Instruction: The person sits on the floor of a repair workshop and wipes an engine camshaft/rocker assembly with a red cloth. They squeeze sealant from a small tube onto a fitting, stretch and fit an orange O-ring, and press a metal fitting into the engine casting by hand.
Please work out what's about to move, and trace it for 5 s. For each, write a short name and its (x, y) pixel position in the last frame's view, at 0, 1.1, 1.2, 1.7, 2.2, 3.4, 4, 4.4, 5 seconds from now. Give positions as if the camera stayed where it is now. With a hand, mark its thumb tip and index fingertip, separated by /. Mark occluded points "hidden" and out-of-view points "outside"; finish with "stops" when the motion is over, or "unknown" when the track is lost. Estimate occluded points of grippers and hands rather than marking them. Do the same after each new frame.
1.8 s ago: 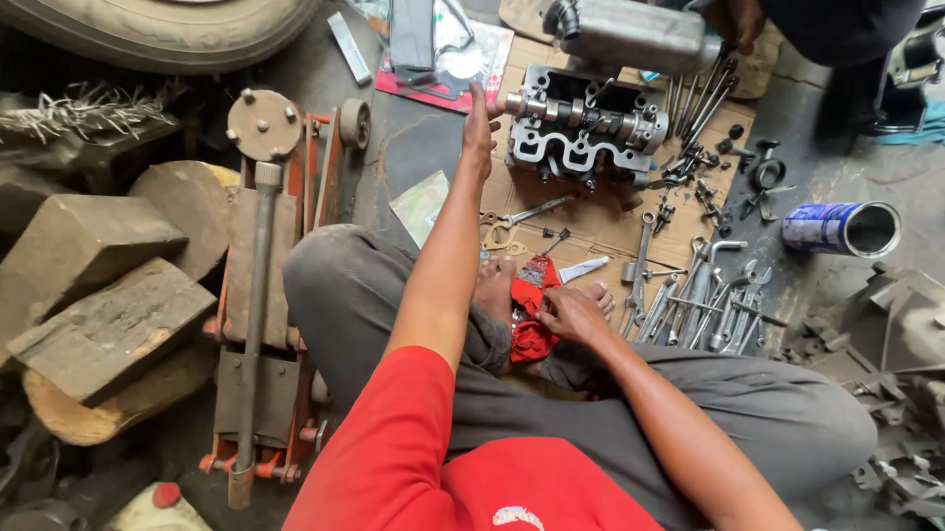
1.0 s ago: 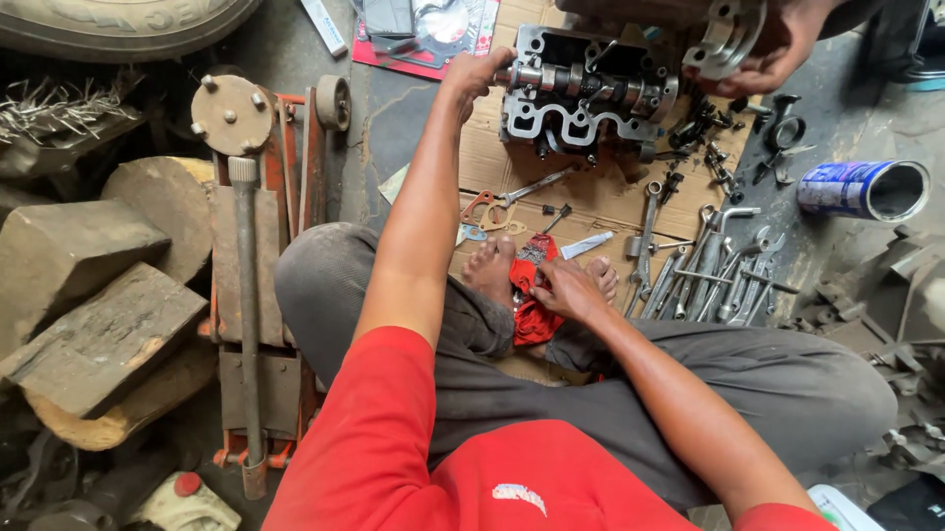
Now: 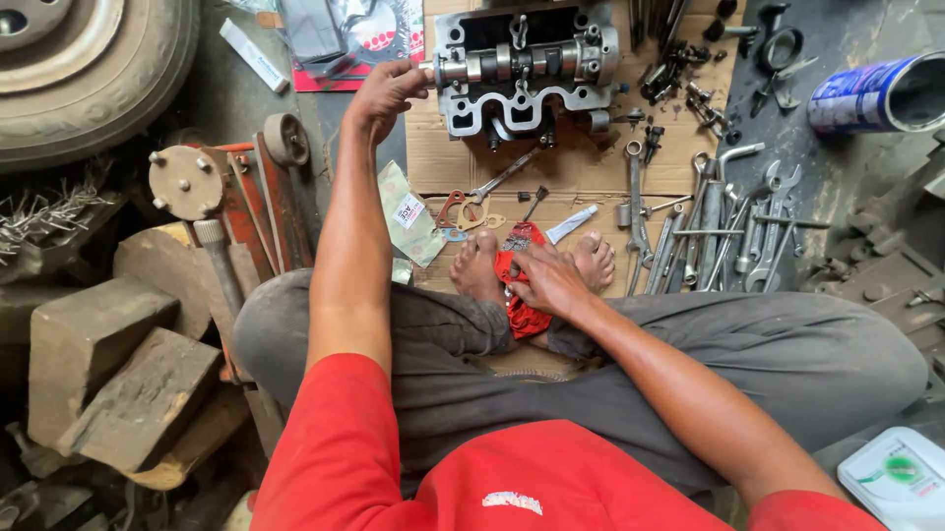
red cloth: (521, 283) (519, 303) (522, 278) (552, 295) (519, 296) (524, 262) (545, 262) (517, 254) (504, 250)
steel camshaft: (517, 63) (524, 94) (524, 94) (524, 94) (524, 94) (524, 94) (524, 94) (524, 94) (528, 79)
left hand: (429, 74)/(428, 81) (487, 225)/(486, 232) (523, 241)/(519, 251) (555, 270)/(554, 269) (496, 257)/(490, 240) (436, 162)/(432, 154) (520, 266)/(505, 258) (417, 102)/(416, 91) (447, 87)/(444, 73)
right hand: (514, 289)/(519, 267) (530, 284)/(535, 278) (540, 265)/(542, 263) (557, 256)/(561, 258) (538, 287)/(543, 281) (526, 281)/(530, 272) (575, 230)/(577, 230) (544, 247)/(551, 237) (529, 267)/(531, 258)

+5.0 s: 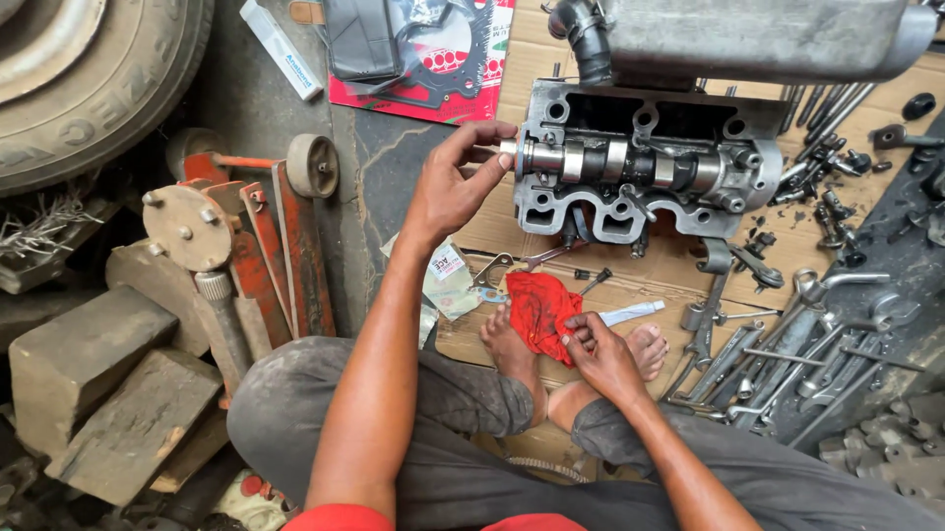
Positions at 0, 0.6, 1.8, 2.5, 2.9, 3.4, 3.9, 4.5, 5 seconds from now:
red cloth: (542, 311) (544, 315) (540, 317) (546, 312) (552, 323) (548, 388) (528, 453) outside outside
steel camshaft: (620, 162) (618, 166) (631, 154) (661, 109) (684, 113) (668, 311) stops
left hand: (510, 159)/(509, 133) (513, 166)/(512, 139) (513, 164)/(511, 135) (513, 155)/(513, 124) (513, 163)/(508, 131) (516, 321)/(517, 303) (541, 494)/(544, 467) outside outside
right hand: (566, 340)/(571, 325) (561, 344)/(565, 328) (562, 346)/(567, 330) (569, 340)/(572, 324) (575, 366)/(574, 338) (565, 435)/(567, 419) outside outside outside

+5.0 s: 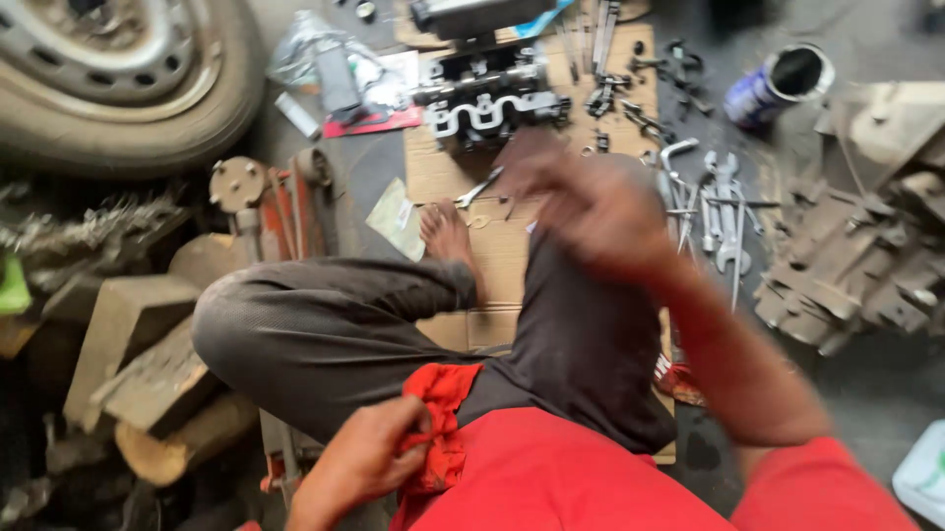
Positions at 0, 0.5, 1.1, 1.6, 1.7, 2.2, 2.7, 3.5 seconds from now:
red cloth: (436, 428) (459, 393) (459, 393) hidden hidden hidden hidden hidden
steel camshaft: (475, 86) (475, 86) (475, 86) (451, 66) (451, 70) (457, 80) (460, 79) (457, 69)
left hand: (417, 432)/(410, 415) (342, 283)/(357, 247) (389, 119)/(393, 117) (386, 103)/(397, 109) (386, 100)/(395, 116) (390, 104)/(397, 132) (391, 95)/(397, 136) (394, 92)/(398, 116)
right hand: (539, 204)/(518, 172) (632, 93)/(594, 25) (549, 234)/(552, 210) (572, 267)/(554, 265) (579, 282)/(558, 283) (576, 273)/(548, 267) (563, 260)/(538, 249) (561, 248)/(537, 238)

